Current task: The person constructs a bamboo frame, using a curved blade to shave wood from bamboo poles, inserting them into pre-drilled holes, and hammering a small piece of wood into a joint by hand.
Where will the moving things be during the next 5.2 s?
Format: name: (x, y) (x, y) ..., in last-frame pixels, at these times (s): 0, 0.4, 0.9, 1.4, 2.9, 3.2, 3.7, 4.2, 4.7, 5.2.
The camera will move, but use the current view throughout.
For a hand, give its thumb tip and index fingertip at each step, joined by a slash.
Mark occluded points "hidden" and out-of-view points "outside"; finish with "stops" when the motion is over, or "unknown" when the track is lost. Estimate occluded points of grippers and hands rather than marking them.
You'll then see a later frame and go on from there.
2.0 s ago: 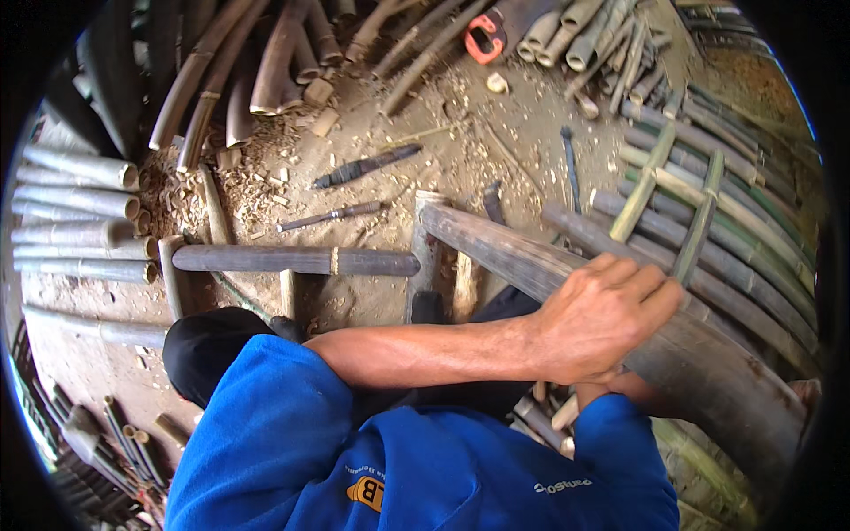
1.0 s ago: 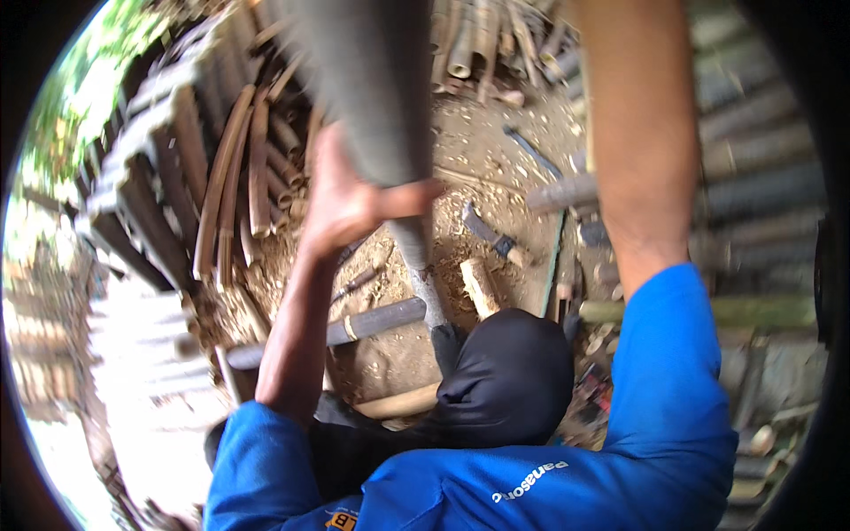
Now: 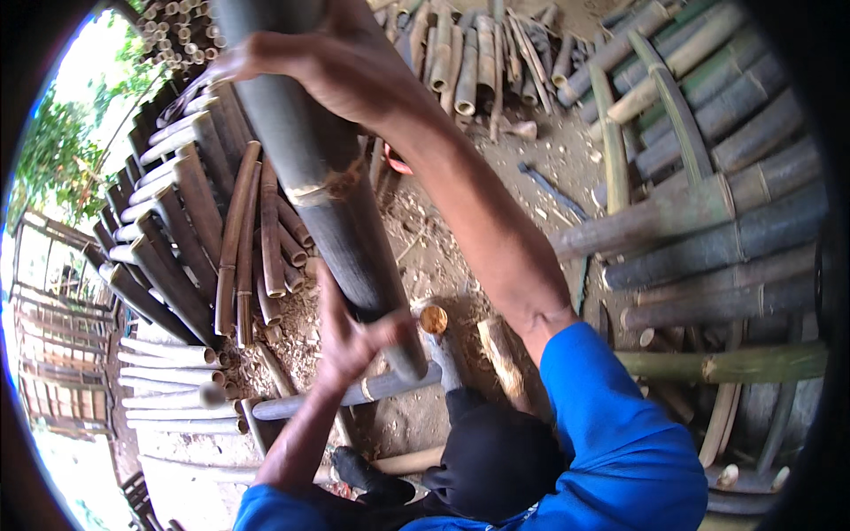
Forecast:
long dark bamboo pole: (323, 183) (344, 227) (330, 246) (336, 236) (332, 292) stops
curved blade knife with black-wrapped handle: (506, 288) (506, 288) (506, 288) (507, 284) hidden (433, 322) (459, 373) (456, 342) (401, 351) (405, 345)
left hand: (410, 322)/(346, 246) (370, 459)/(335, 436) (318, 434)/(292, 414) (333, 317)/(305, 288) (449, 291)/(405, 261) (499, 317)/(470, 265) (478, 370)/(501, 317) (486, 349)/(477, 290) (440, 385)/(415, 336) (391, 372)/(386, 361)
right hand: (221, 49)/outside (312, 151)/(324, 146) (379, 230)/(382, 224) (521, 291)/(516, 269) (449, 291)/(443, 279) (495, 322)/(488, 312) (478, 376)/(478, 349) (486, 356)/(480, 340) (446, 338)/(433, 347) (436, 343)/(420, 352)

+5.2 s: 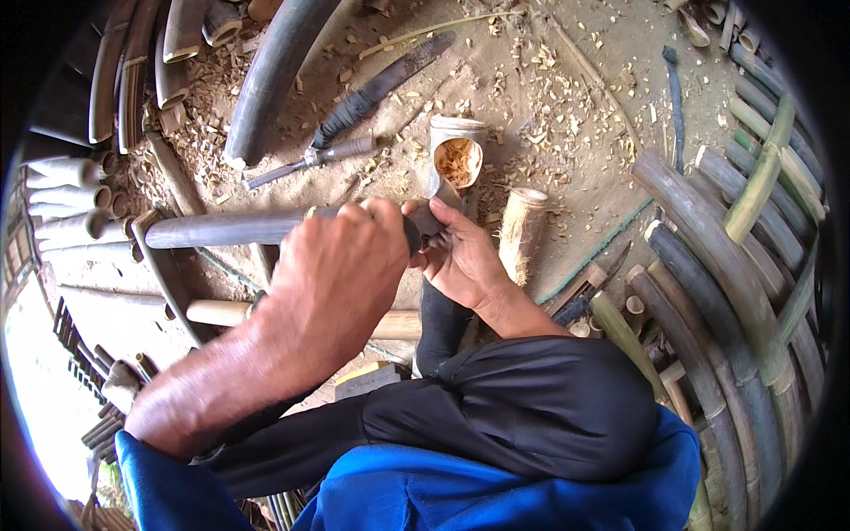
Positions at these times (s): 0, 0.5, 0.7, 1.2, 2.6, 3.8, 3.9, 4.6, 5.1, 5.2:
curved blade knife with black-wrapped handle: (409, 235) (411, 253) (423, 242) (469, 257) (424, 262) (387, 205) (391, 201) (501, 203) (564, 93) (554, 87)
left hand: (361, 258)/(357, 235) (365, 281)/(363, 260) (377, 273)/(378, 245) (471, 301)/(444, 272) (368, 276)/(366, 260) (370, 240)/(359, 221) (362, 226)/(354, 212) (527, 281)/(578, 250) (512, 144)/(486, 54) (517, 139)/(470, 56)
right hand: (439, 203)/(410, 210) (444, 212)/(416, 222) (444, 207)/(415, 217) (474, 197)/(460, 221) (459, 223)/(431, 226) (425, 174)/(406, 189) (429, 168)/(407, 180) (509, 231)/(507, 213) (505, 120)/(509, 115) (506, 119)/(513, 116)

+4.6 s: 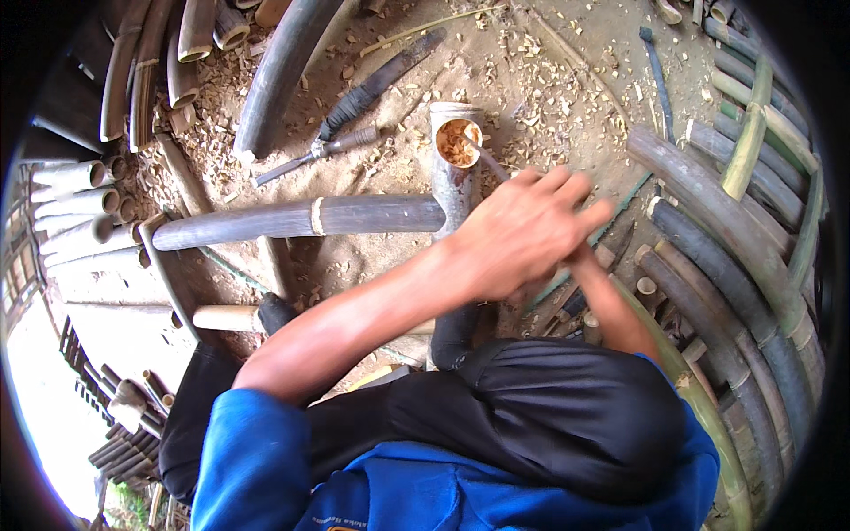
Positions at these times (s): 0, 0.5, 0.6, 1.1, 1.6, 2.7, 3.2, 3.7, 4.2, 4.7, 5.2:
curved blade knife with black-wrapped handle: (505, 178) (534, 21) (500, 11) (443, 136) (491, 169) (376, 170) (530, 234) (517, 276) stops
narrow metal chisel with round handle: (319, 149) (319, 149) (319, 149) (319, 149) (319, 149) (319, 149) (319, 149) (319, 149) (316, 110) (374, 145) (401, 155)
pale frayed wooden club mallet: (518, 197) (518, 197) (518, 197) (518, 197) (518, 197) (518, 197) (518, 197) (518, 197) (518, 197) (534, 266) (555, 221)
left hand: (538, 250)/(584, 210) (509, 119)/(476, 34) (513, 114)/(463, 38) (550, 191)/(560, 105) (553, 210)/(555, 119) (349, 214)/(340, 202) (412, 219)/(394, 182) (328, 154)/(304, 127) (271, 53)/(298, 45) (379, 98)/(377, 87) (405, 108)/(417, 107)
right hand: (515, 211)/(511, 194) (500, 103)/(504, 99) (502, 103)/(507, 100) (525, 180)/(513, 152) (522, 212)/(511, 159) (423, 156)/(404, 175) (544, 149)/(556, 173) (462, 133)/(497, 140) (522, 244)/(559, 223) (547, 276)/(594, 231) (567, 245)/(610, 109)

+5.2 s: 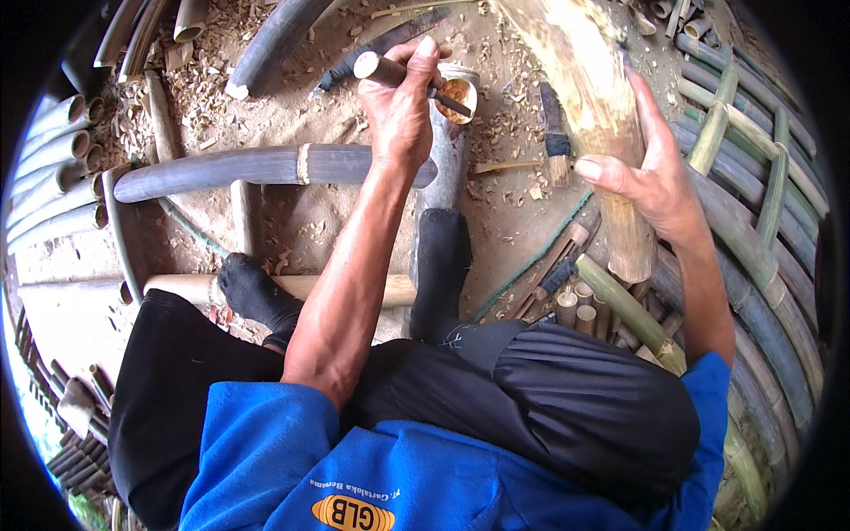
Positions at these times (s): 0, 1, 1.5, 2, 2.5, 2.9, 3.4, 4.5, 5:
narrow metal chisel with round handle: (422, 88) (436, 100) (452, 80) (444, 87) (435, 95) (442, 91) (449, 91) (527, 110) (520, 110)
pale frayed wooden club mallet: (598, 113) (392, 59) outside (456, 46) (562, 44) (560, 48) (535, 45) (620, 72) (627, 88)
left hand: (432, 49)/(438, 54) (424, 72)/(426, 70) (478, 91)/(484, 86) (525, 99)/(525, 85) (454, 69)/(467, 59) (456, 71)/(473, 65) (457, 69)/(473, 68) (569, 118)/(555, 114) (568, 124)/(552, 119)
right hand: (590, 161)/(614, 68) (480, 116)/outside (529, 92)/outside (569, 137)/(554, 32) (569, 114)/outside (562, 117)/outside (544, 115)/outside (606, 155)/(648, 73) (597, 154)/(655, 88)

